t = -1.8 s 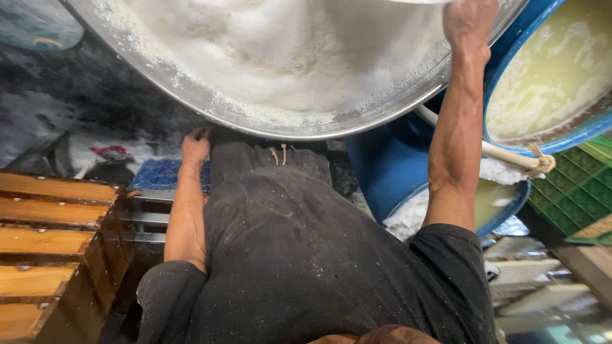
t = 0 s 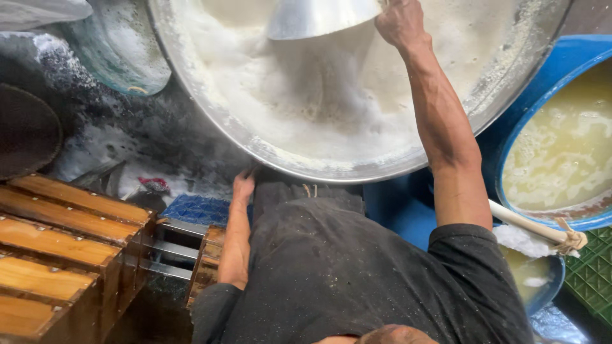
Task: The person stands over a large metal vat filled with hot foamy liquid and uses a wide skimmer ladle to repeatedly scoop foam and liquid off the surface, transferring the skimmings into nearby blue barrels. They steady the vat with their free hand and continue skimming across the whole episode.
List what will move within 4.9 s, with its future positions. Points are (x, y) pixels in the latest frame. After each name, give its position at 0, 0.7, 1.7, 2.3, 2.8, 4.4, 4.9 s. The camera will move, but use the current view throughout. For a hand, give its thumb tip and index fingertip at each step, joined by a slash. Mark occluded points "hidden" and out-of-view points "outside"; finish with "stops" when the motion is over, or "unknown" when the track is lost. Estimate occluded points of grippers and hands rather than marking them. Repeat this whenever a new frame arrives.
wide metal skimmer ladle: (320, 14) (439, 55) outside (309, 4) hidden (411, 37) (455, 83)
left hand: (258, 164)/(256, 162) (247, 155)/(242, 145) (209, 156)/(212, 154) (251, 159)/(251, 153) (263, 159)/(258, 155) (249, 164)/(253, 162) (267, 167)/(263, 163)
right hand: (386, 5)/outside (481, 93)/(485, 82) outside (371, 2)/outside (465, 65)/(464, 56) (402, 5)/(403, 15) unknown

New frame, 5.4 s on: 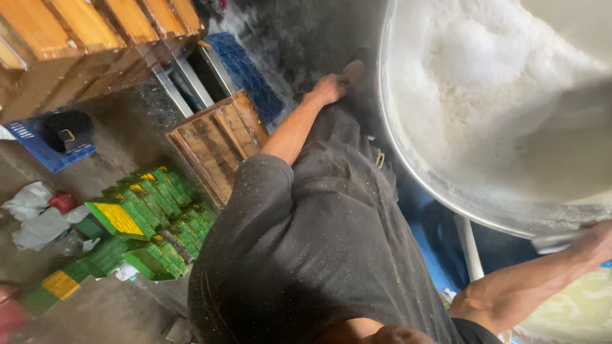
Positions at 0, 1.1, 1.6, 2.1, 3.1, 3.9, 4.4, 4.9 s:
wide metal skimmer ladle: (557, 243) outside outside outside outside outside outside (599, 142)
left hand: (354, 85)/(352, 80) (321, 46)/(323, 46) (350, 82)/(349, 78) (359, 90)/(353, 83) (327, 19)/(331, 21) (330, 37)/(332, 41) (346, 68)/(348, 62) (363, 61)/(362, 56)

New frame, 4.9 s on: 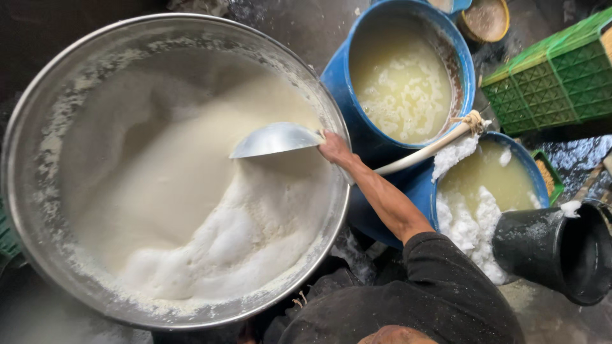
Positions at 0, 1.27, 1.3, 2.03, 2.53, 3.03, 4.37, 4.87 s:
wide metal skimmer ladle: (277, 140) (129, 196) (135, 199) (236, 155) (295, 130) (236, 130) hidden (312, 134)
left hand: (249, 301)/(248, 300) (234, 342)/(238, 336) (234, 341)/(239, 335) (264, 313)/(260, 301) (243, 321)/(244, 321) outside (264, 315)/(263, 313) (258, 317)/(255, 318)
right hand: (318, 144)/(318, 140) (175, 171)/(171, 167) (178, 170)/(173, 166) unknown

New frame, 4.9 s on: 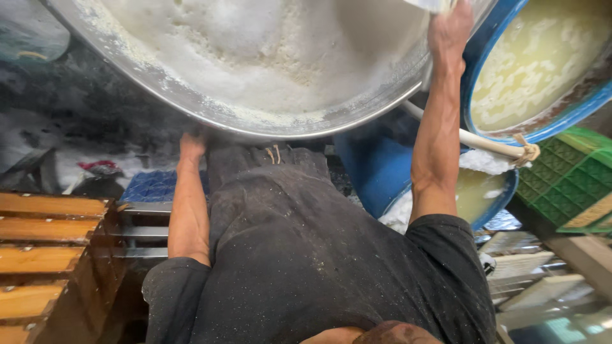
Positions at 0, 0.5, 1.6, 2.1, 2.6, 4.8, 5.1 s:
wide metal skimmer ladle: (428, 5) outside hidden hidden hidden hidden hidden
left hand: (208, 122)/(204, 119) (170, 112)/(175, 111) (194, 120)/(195, 116) (218, 119)/(213, 116) (208, 113)/(205, 111) (217, 123)/(214, 121) (205, 121)/(204, 115)
right hand: (439, 9)/outside (398, 25)/(400, 28) unknown

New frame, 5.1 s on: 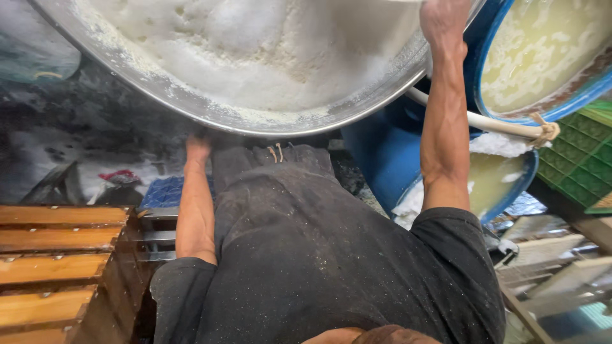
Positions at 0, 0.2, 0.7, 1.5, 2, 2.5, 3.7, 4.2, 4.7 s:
left hand: (214, 123)/(213, 118) (199, 113)/(201, 117) (157, 114)/(163, 112) (179, 124)/(184, 119) (221, 122)/(218, 116) (219, 118)/(216, 116) (157, 123)/(163, 119) (193, 140)/(196, 137) (211, 157)/(214, 158)

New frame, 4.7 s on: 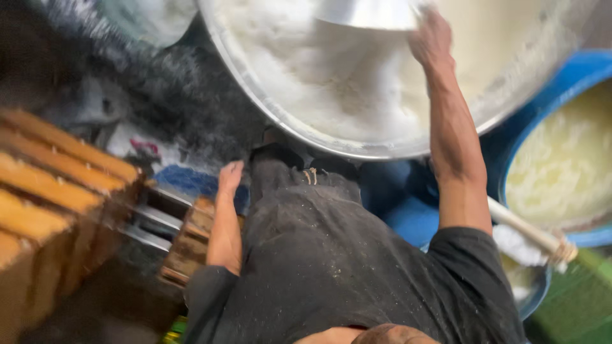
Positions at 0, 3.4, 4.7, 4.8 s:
wide metal skimmer ladle: (368, 11) (203, 74) (470, 285) (461, 262)
left hand: (244, 155)/(246, 158) outside outside/(305, 334) outside/(326, 327)
right hand: (418, 19)/outside (234, 145)/(247, 151) (380, 229)/(376, 234) (378, 223)/(372, 232)

